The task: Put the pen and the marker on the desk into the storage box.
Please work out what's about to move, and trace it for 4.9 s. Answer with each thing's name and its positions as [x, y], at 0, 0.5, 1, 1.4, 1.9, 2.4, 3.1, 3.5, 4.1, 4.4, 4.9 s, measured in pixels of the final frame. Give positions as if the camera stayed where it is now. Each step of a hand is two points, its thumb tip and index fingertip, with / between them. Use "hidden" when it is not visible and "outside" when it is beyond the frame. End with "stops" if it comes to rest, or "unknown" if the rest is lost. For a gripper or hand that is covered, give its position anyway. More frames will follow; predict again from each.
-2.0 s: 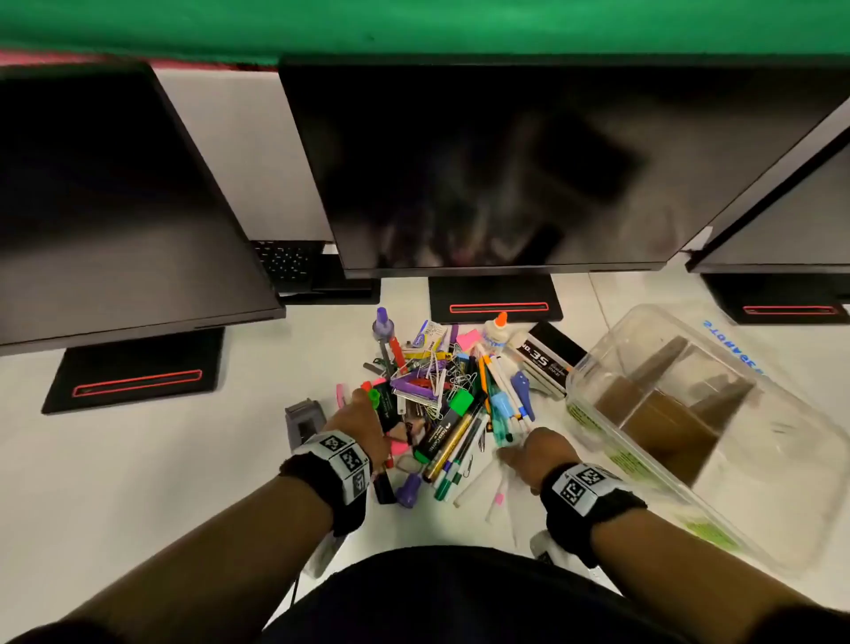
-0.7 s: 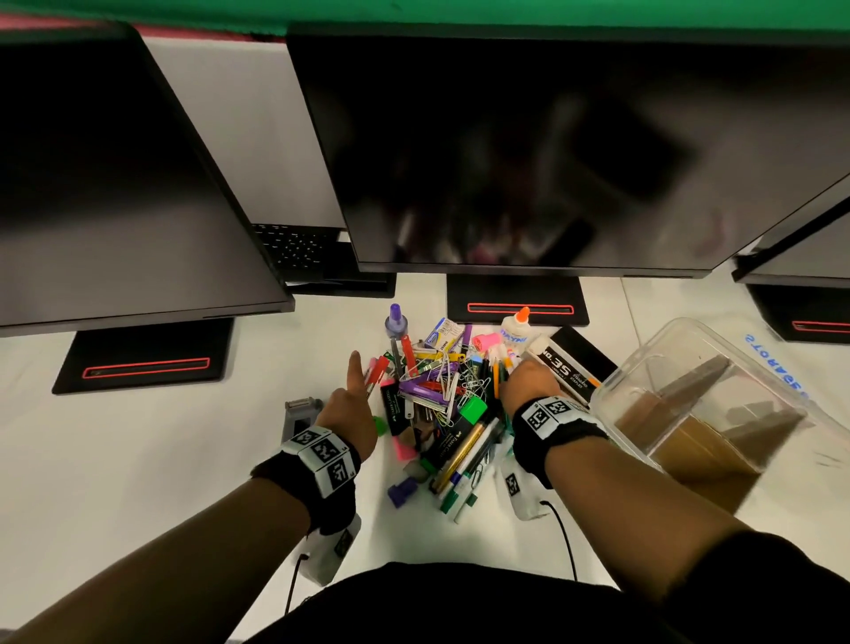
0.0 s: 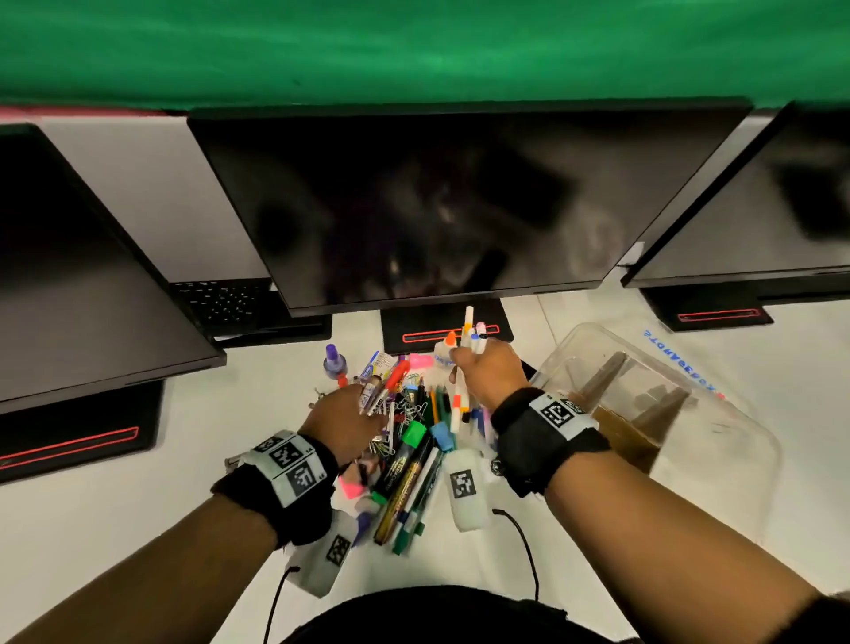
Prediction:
clear plastic storage box: [657, 425] [657, 425] [657, 425] [642, 434] [639, 441] [621, 427] [629, 432] stops
bunch of white pens: [466, 359] [592, 369] [565, 407] [574, 411] hidden hidden hidden hidden hidden hidden hidden
red-capped marker bunch: [386, 384] [475, 405] [475, 400] [540, 385] [558, 386] [535, 401] stops
green and white pens: [417, 502] [417, 502] [417, 502] [417, 502] [417, 502] [417, 502] [417, 502] [417, 502] [417, 502] [415, 521] [459, 471]
green highlighter and gold marker bunch: [401, 465] [401, 465] [401, 465] [401, 465] [401, 465] [401, 465] [416, 449] [416, 449] [415, 447] [422, 464] [430, 462]
left hand: [384, 411]/[376, 403] [468, 428]/[461, 410] [471, 421]/[469, 409] [535, 407]/[530, 405] [565, 403]/[553, 356] [448, 389]/[462, 385] [411, 490]/[399, 439] [402, 486]/[400, 439] [402, 476]/[402, 440] [416, 496]/[407, 474] [414, 497]/[411, 467]
right hand: [455, 347]/[456, 360] [577, 351]/[573, 355] [558, 367]/[560, 368] [608, 525]/[594, 480] [615, 517]/[572, 494] [595, 502]/[582, 481] [456, 454]/[452, 424] [458, 447]/[457, 419] [463, 457]/[475, 458] [430, 481]/[455, 485] [457, 449]/[470, 454]

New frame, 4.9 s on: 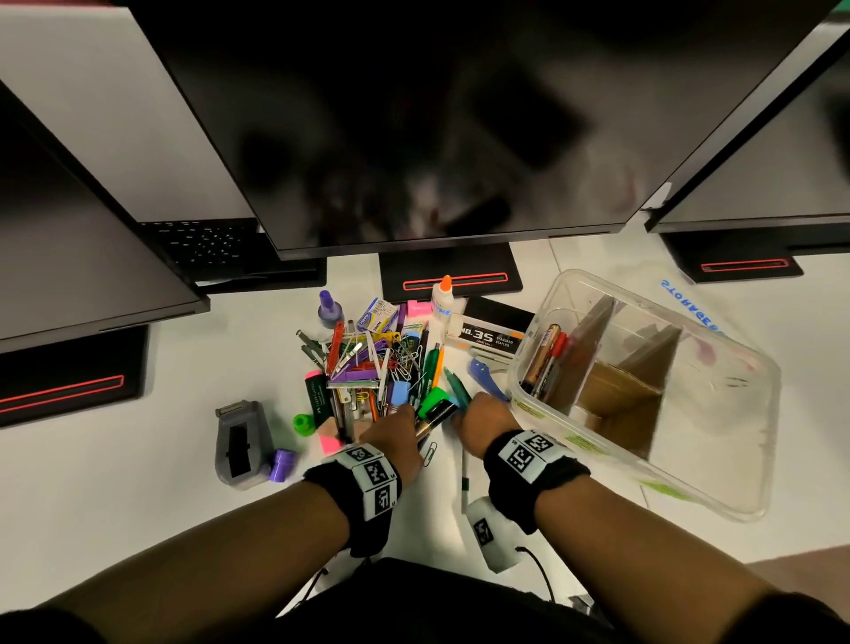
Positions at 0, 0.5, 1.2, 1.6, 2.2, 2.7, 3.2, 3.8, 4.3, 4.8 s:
green and white pens: [461, 425] [529, 324] [559, 365] [576, 373] hidden hidden hidden hidden hidden hidden
green highlighter and gold marker bunch: [430, 414] [413, 389] [479, 312] [557, 306] [556, 363] stops
bunch of pencils and thin pens: [432, 372] [432, 372] [432, 372] [432, 372] [432, 372] [432, 372] [428, 366] [431, 363] [439, 353] [432, 357]
blue and black highlighter: hidden hidden hidden hidden hidden [403, 382] [403, 382] [403, 382] [409, 337] [414, 340]
left hand: [414, 450]/[410, 420] [403, 414]/[403, 396] [488, 349]/[485, 329] [576, 335]/[572, 319] [562, 326]/[568, 310] [355, 380]/[369, 366] [366, 431]/[383, 370] [388, 382]/[388, 376] [414, 376]/[407, 346] [414, 379]/[407, 341]
right hand: [459, 402]/[473, 408] [515, 313]/[507, 313] [567, 354]/[558, 337] [612, 476]/[590, 451] [614, 463]/[587, 448] [507, 423]/[491, 392] [428, 423]/[425, 394] [437, 388]/[439, 364] [434, 370]/[449, 361] [427, 374]/[436, 361]

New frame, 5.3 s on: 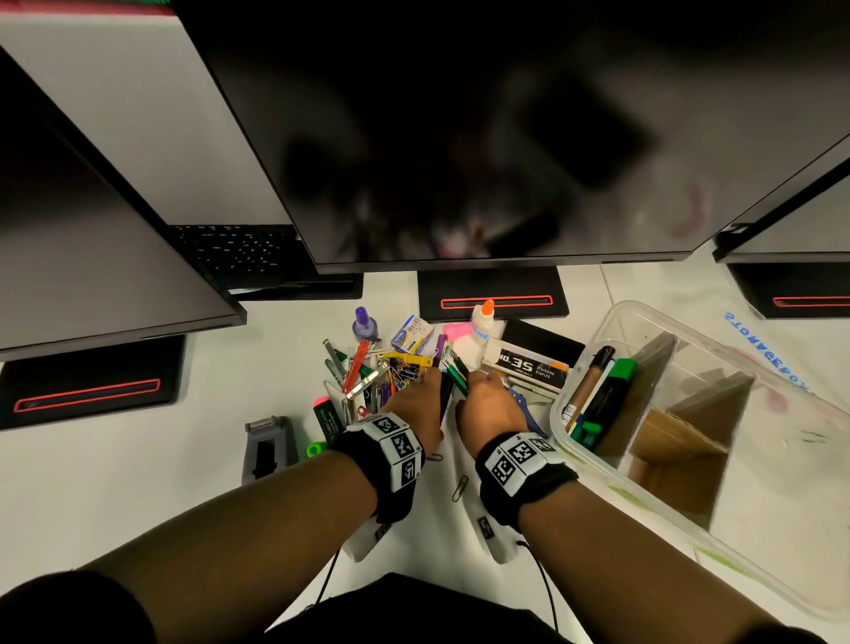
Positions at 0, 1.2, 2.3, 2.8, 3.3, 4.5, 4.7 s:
bunch of pencils and thin pens: [458, 377] [432, 391] [448, 414] [444, 421] [457, 435] [588, 388] [591, 395]
blue and black highlighter: [445, 392] [347, 379] [372, 394] [347, 386] [369, 385] [358, 399] [354, 398]
left hand: [439, 428]/[434, 381] [340, 395]/[338, 406] [358, 417]/[347, 409] [342, 415]/[339, 426] [359, 416]/[349, 412] [350, 436]/[331, 419] [343, 431]/[335, 420]
right hand: [469, 399]/[469, 379] [426, 397]/[443, 387] [433, 403]/[453, 409] [427, 424]/[434, 425] [435, 439]/[448, 441] [595, 359]/[603, 372] [586, 370]/[593, 382]

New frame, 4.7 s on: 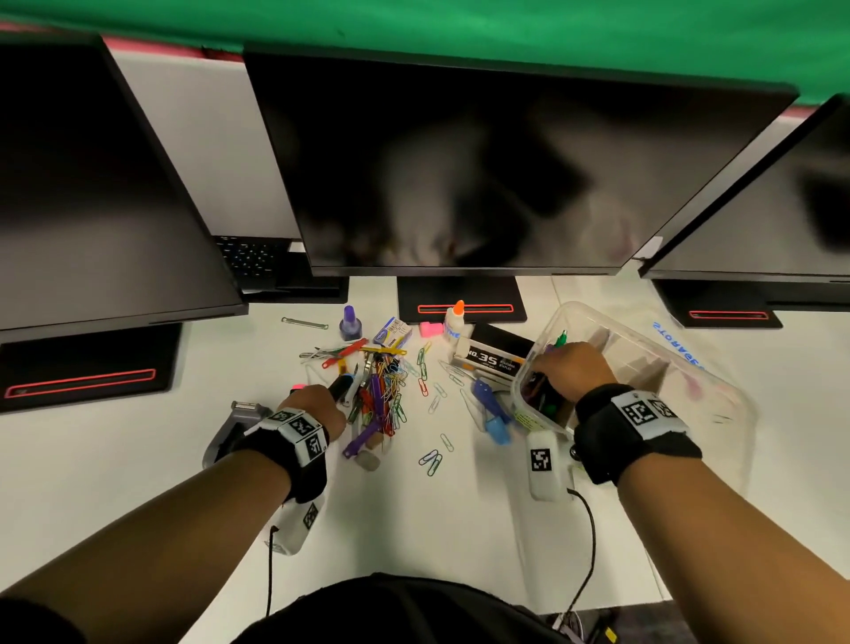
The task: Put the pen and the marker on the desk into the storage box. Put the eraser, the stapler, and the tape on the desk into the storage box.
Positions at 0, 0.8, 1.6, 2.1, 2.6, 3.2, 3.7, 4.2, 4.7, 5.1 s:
blue and black highlighter: [340, 388] [537, 345] [563, 378] stops
orange pen and white pen: hidden hidden hidden hidden [397, 397] [397, 379] [404, 386] [417, 379] [376, 378] [352, 386]
pink and black highlighter: [298, 398] [298, 398] [298, 398] [298, 398] [298, 398] [298, 398] [298, 398] [298, 398] [301, 421] [303, 439]
left hand: [331, 413]/[323, 406] [538, 376]/[536, 370] [475, 344]/[496, 336] [311, 412]/[335, 407] [330, 421]/[365, 405] [346, 412]/[362, 380] [384, 407]/[381, 395] [376, 413]/[371, 368] [310, 380]/[307, 385] [305, 395]/[293, 379]
right hand: [539, 353]/[546, 366] [579, 462]/[578, 460] [571, 448]/[583, 456] [410, 457]/[393, 445] [408, 443]/[394, 424] [412, 419]/[411, 392] [406, 391]/[416, 387] [421, 395]/[421, 399] [376, 399]/[377, 411] [348, 409]/[364, 392]

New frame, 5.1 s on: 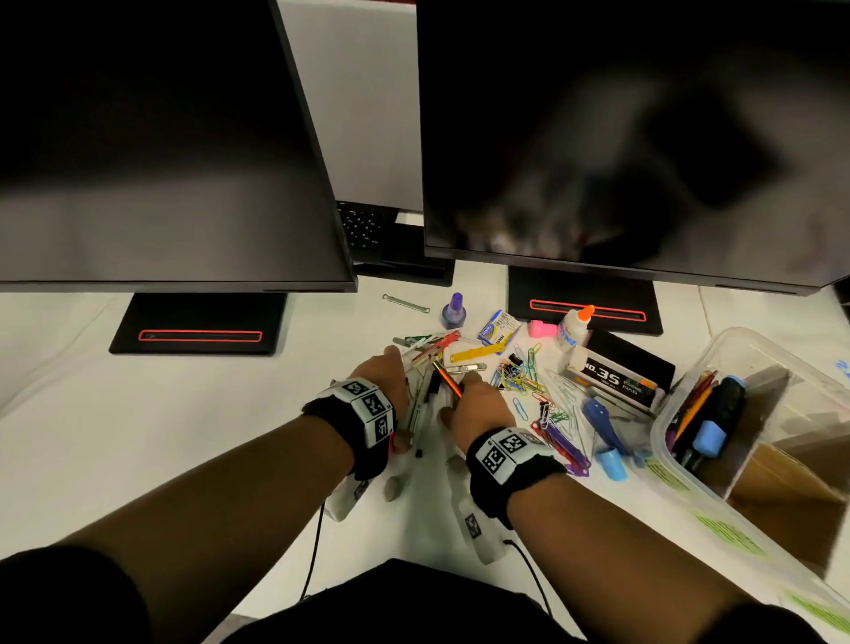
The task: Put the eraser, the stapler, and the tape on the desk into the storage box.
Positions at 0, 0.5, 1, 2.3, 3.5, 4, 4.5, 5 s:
clear plastic storage box: [770, 471] [770, 471] [770, 471] [770, 471] [770, 471] [770, 471] [795, 471] [804, 486]
orange pen and white pen: [449, 381] [493, 381] [460, 383] [549, 399] [693, 407] stops
pink and black highlighter: [396, 432] [403, 380] [389, 333] [424, 362] [442, 366] [505, 392] [683, 377] [705, 425]
left hand: [401, 383]/[390, 364] [415, 363]/[406, 363] [396, 335]/[388, 344] [422, 372]/[422, 354] [445, 378]/[434, 369] [510, 404]/[500, 399] [726, 400]/[709, 408] [755, 438]/[729, 379]
right hand: [444, 406]/[462, 390] [493, 418]/[502, 373] [466, 400]/[474, 388] [541, 411]/[538, 406] [715, 438]/[711, 419] [710, 471]/[689, 469] [757, 526]/[756, 494] [749, 557]/[723, 516]

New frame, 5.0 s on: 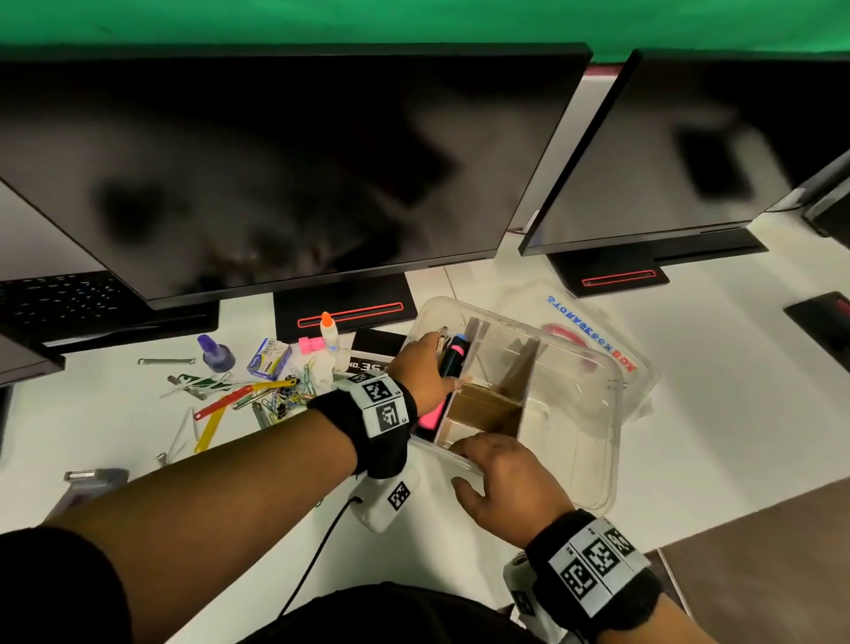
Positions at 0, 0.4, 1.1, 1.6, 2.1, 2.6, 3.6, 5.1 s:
clear plastic storage box: [511, 402] [507, 399] [495, 406] stops
grey tape dispenser: hidden hidden hidden hidden [80, 501] [72, 487] [148, 446] hidden
No. 35 staple box: [368, 365] [368, 365] [368, 365] [368, 365] [368, 365] [366, 372] [327, 392] [327, 392]
left hand: [460, 379]/[442, 339] [419, 384]/[433, 372] [162, 480]/[188, 458] [118, 516]/[157, 494] [133, 544]/[157, 540] [161, 492]/[185, 474] [130, 480]/[148, 366] [383, 436]/[400, 431]
right hand: [453, 477]/[442, 451] [440, 466]/[437, 447] [342, 487]/[337, 443] [283, 494]/[274, 470] [304, 510]/[284, 498] [316, 417]/[326, 375] [170, 474]/[167, 396] [512, 451]/[531, 453]

